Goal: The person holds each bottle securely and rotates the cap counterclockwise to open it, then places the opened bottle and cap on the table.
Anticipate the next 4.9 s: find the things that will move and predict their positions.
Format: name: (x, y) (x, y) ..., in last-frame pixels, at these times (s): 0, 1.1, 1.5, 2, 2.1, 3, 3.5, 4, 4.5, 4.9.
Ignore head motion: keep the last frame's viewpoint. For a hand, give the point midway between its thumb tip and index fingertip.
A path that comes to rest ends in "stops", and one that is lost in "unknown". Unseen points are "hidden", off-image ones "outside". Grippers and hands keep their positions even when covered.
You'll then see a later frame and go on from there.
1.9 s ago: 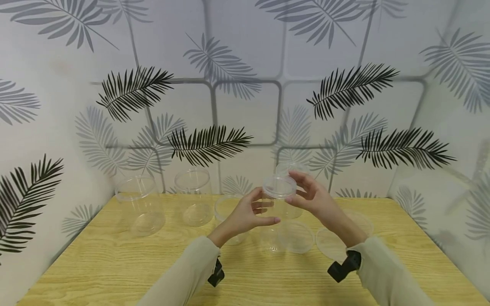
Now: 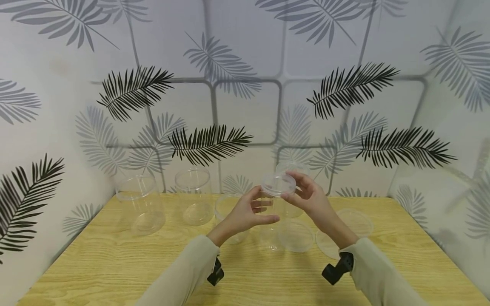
narrow clear plastic jar: (273, 219) (273, 218) (274, 219) (273, 221) (273, 221) (265, 225) (262, 229) stops
small clear plastic lid: (279, 184) (280, 183) (280, 183) (282, 183) (282, 181) (317, 173) (319, 187) (321, 204) (320, 212) (321, 213)
left hand: (274, 197) (275, 197) (275, 197) (275, 200) (275, 201) (265, 206) (262, 210) stops
right hand: (283, 181) (286, 180) (283, 181) (283, 179) (283, 177) (313, 172) (316, 185) (312, 199) (312, 205) (313, 207)

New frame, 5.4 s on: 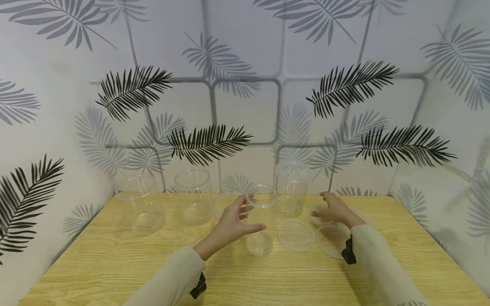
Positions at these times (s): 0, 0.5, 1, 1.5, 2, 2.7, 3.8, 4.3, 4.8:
large clear plastic lid: (292, 169) (292, 169) (292, 169) (292, 169) (292, 169) (295, 168) (303, 169) stops
left hand: (261, 208) (260, 204) (256, 193) (262, 169) (277, 165) (290, 167) (296, 185) (290, 188) (291, 187)
right hand: (311, 198) (307, 180) (302, 170) (298, 168) stops

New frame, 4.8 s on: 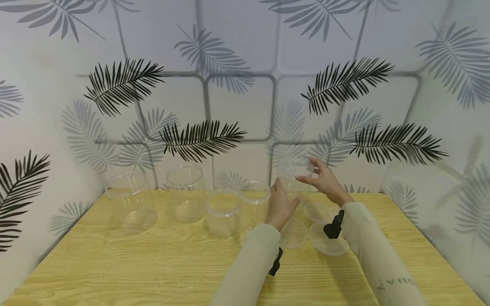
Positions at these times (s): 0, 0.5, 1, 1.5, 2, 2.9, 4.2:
wide clear plastic jar: (292, 192) (299, 191) (306, 193) (310, 206) (310, 216) (307, 221) (308, 220)
large clear plastic lid: (296, 167) (304, 163) (313, 166) (318, 177) (318, 188) (316, 196) (317, 193)
left hand: (286, 184) (291, 180) (298, 181) (301, 189) (305, 201) (303, 206) (303, 205)
right hand: (300, 166) (308, 163) (317, 165) (321, 173) (323, 184) (318, 190) (319, 188)

